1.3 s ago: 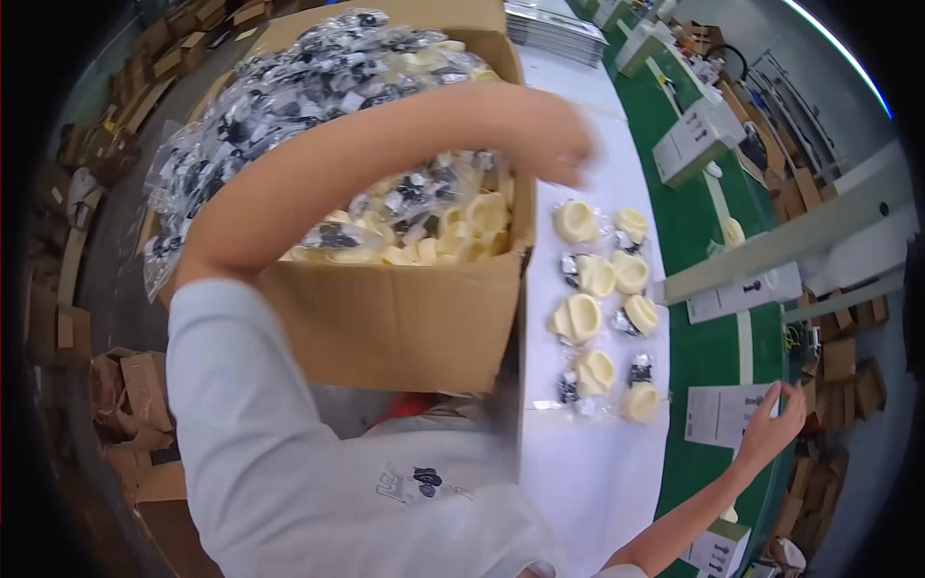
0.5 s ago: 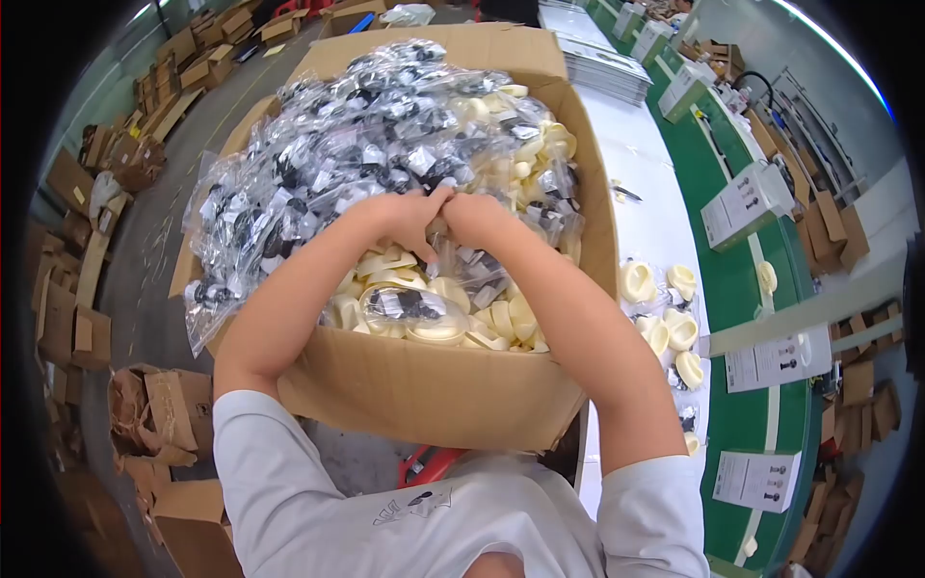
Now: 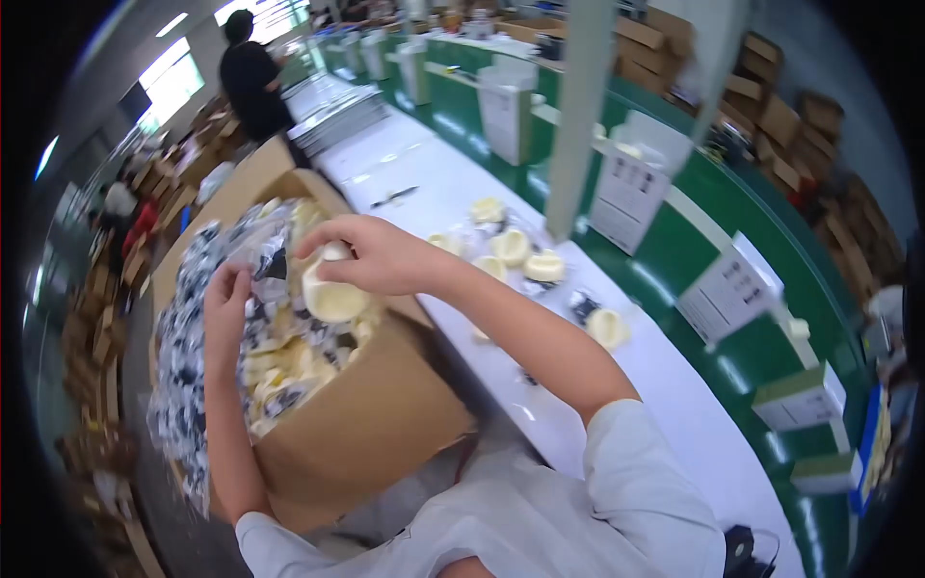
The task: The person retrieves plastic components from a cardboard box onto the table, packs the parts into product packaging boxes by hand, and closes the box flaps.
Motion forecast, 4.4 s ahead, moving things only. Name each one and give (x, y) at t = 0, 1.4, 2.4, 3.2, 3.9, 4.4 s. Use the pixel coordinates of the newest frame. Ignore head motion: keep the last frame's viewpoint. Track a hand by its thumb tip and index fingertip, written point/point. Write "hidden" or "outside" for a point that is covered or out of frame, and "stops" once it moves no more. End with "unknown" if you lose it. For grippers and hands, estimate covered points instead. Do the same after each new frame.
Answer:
white and green product box: (630, 195) (657, 222) (683, 240) (700, 288) stops
cream round plastic base: (332, 286) (663, 179) hidden hidden hidden hidden
cream round plastic base: hidden hidden hidden hidden (260, 349) (217, 287)
bagged black cable: hidden hidden hidden hidden (296, 309) (279, 265)
left hand: (250, 270)/(254, 273) (658, 166)/(658, 161) (691, 214)/(682, 193) (327, 270)/(329, 262) (264, 361)/(253, 355) (220, 294)/(228, 290)
right hand: (323, 274)/(309, 264) (668, 214)/(679, 199) (710, 234)/(719, 226) (564, 197)/(564, 187) (317, 339)/(301, 326) (276, 260)/(278, 238)

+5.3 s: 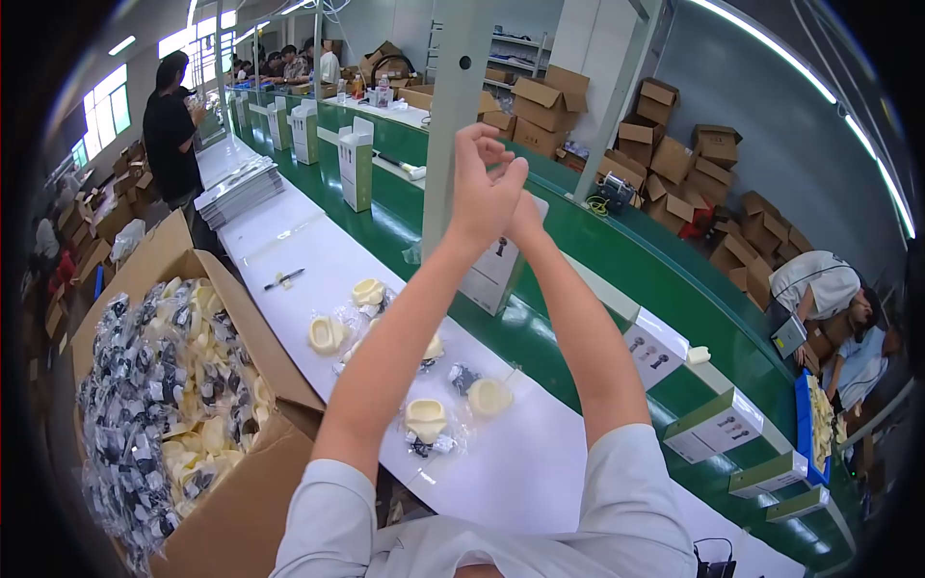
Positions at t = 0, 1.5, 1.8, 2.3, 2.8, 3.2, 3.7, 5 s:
white and green product box: (491, 270) (520, 290) (527, 297) (537, 305) (566, 309) (604, 333) stops
bagged black cable: hidden hidden hidden hidden hidden hidden (208, 418) (654, 480)
left hand: (525, 166)/(499, 133) (530, 238)/(527, 220) (531, 255)/(525, 243) (544, 267)/(537, 253) (423, 316)/(430, 300) (218, 459)/(206, 428) (210, 451)/(207, 432) (669, 427)/(668, 420)
right hand: (487, 199)/(489, 182) (549, 265)/(557, 251) (576, 260)/(582, 260) (569, 279)/(577, 274) (598, 294)/(600, 291) (221, 379)/(209, 366) (224, 416)/(208, 400) (648, 489)/(683, 481)

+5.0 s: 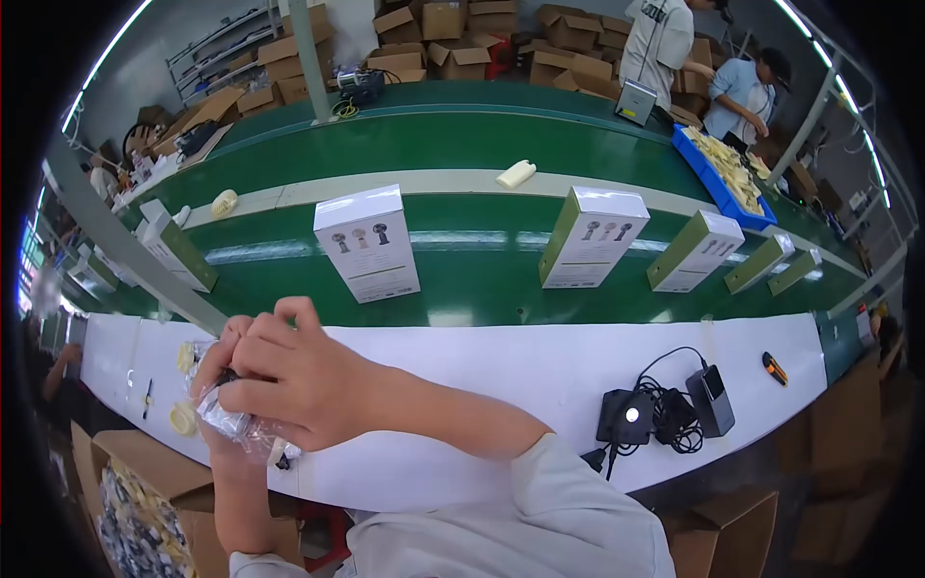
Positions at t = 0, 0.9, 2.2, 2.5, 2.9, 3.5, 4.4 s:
cream round plastic base: hidden (282, 284) (244, 306) (254, 301) (258, 297) (264, 291) (242, 270)
bagged black cable: (231, 413) (281, 214) (248, 242) (256, 232) (248, 259) (255, 226) (289, 196)
left hand: (230, 344)/(243, 331) (259, 233)/(274, 208) (241, 255)/(260, 241) (258, 249)/(267, 240) (263, 277)/(260, 252) (260, 244)/(274, 236) (256, 260)/(251, 220)
right hand: (270, 416)/(236, 407) (305, 230)/(319, 202) (269, 236)/(283, 256) (275, 230)/(291, 232) (256, 237)/(261, 215) (283, 218)/(288, 198) (305, 188)/(313, 192)

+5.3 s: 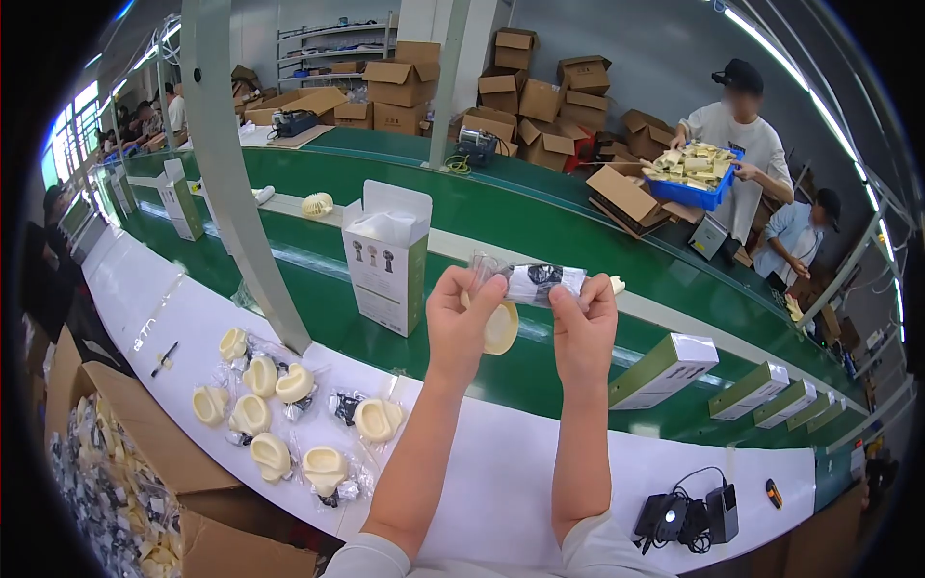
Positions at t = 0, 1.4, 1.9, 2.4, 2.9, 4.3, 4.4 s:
white and green product box: (386, 264) (386, 264) (386, 264) (386, 264) (479, 310) (541, 326) (544, 324)
cream round plastic base: (496, 325) hidden (489, 330) (475, 319) (499, 264) hidden hidden
bagged black cable: (532, 282) (532, 299) (498, 309) (468, 294) hidden hidden hidden
left hand: (499, 281)/(490, 292) (537, 317)/(541, 306) (457, 273)/(487, 275) (436, 265)/(465, 281) (490, 249)/(487, 240) (535, 276)/(529, 257) (536, 281)/(528, 265)
right hand: (560, 288)/(577, 301) (552, 290)/(546, 284) (506, 331)/(512, 317) (479, 337)/(481, 307) (502, 278)/(498, 263) (580, 289)/(584, 283) (581, 281)/(589, 277)

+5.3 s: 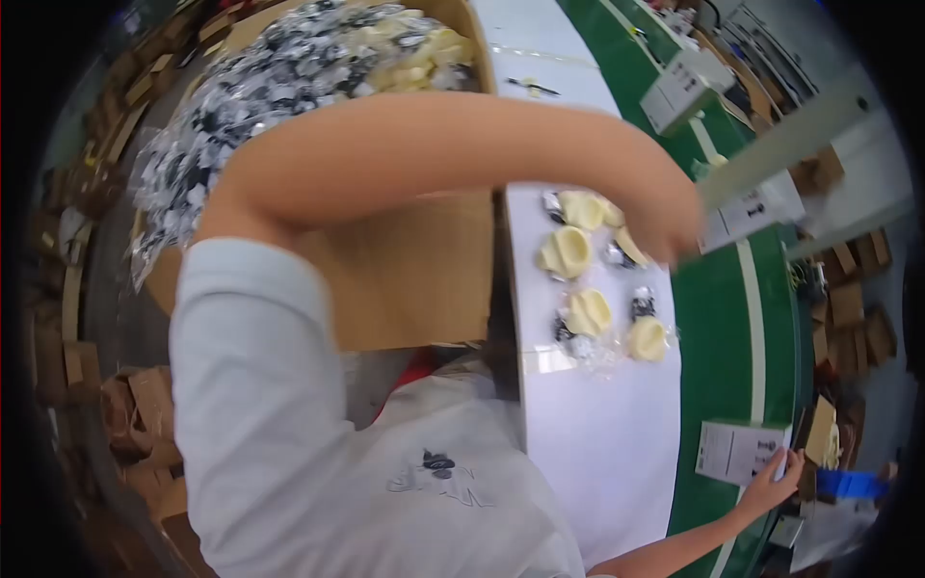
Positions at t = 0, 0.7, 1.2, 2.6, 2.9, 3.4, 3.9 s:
white and green product box: (741, 452) (772, 519) stops
white and green product box: (752, 210) (752, 210) (752, 210) (760, 288) (767, 295) (762, 308) (768, 331)
cream round plastic base: hidden hidden (440, 124) hidden (809, 284) (788, 285) hidden
bagged black cable: hidden (299, 208) (345, 68) (779, 264) hidden hidden hidden
left hand: (662, 259)/(650, 243) (321, 201)/(325, 194) (332, 41)/(332, 48) (792, 242)/(790, 251) (787, 269)/(785, 263) (797, 267)/(792, 271) (801, 307)/(805, 293)
right hand: (786, 449)/(792, 447) (442, 148)/(429, 142) (463, 125)/(473, 101) (786, 283)/(795, 262) (810, 288)/(815, 269) (783, 305)/(796, 288) (788, 339)/(798, 336)

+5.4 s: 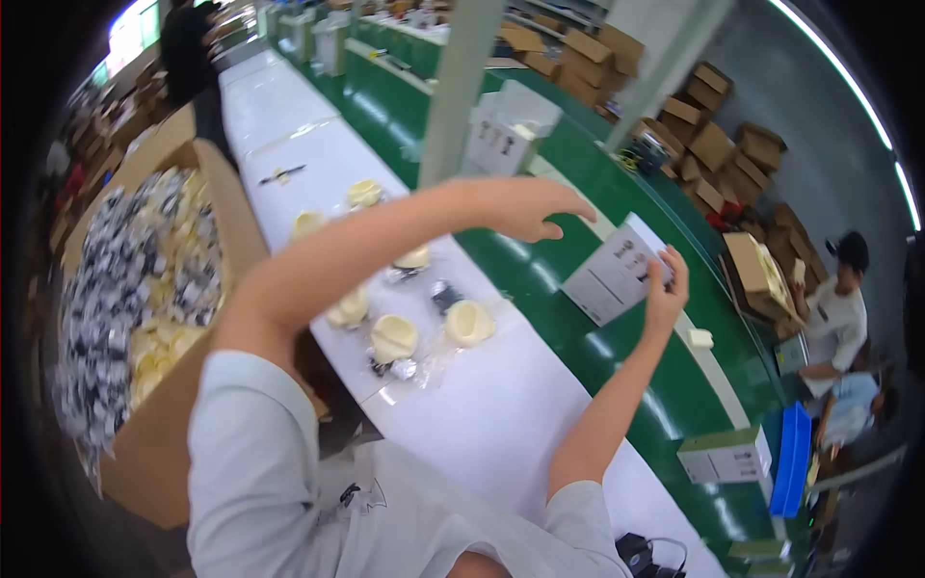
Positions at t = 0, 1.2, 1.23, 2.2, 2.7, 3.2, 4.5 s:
white and green product box: (617, 272) (661, 319) stops
white and green product box: (506, 137) (506, 137) (506, 137) (506, 137) (506, 137) (572, 222) (613, 253)
cream round plastic base: hidden (144, 289) (141, 287) (182, 299) (507, 284) (595, 164) hidden
bagged black cable: hidden (187, 290) (184, 292) (162, 267) (524, 260) (586, 182) hidden
left hand: (560, 233)/(586, 223) (146, 286)/(142, 273) (144, 284)/(140, 270) (162, 272)/(177, 236) (505, 228)/(538, 219) (581, 147)/(588, 164) (621, 216)/(615, 203)
right hand: (655, 262)/(663, 254) (214, 276)/(206, 273) (208, 276)/(202, 273) (185, 298)/(175, 290) (531, 306)/(524, 283) (602, 169)/(608, 149) (638, 244)/(647, 240)

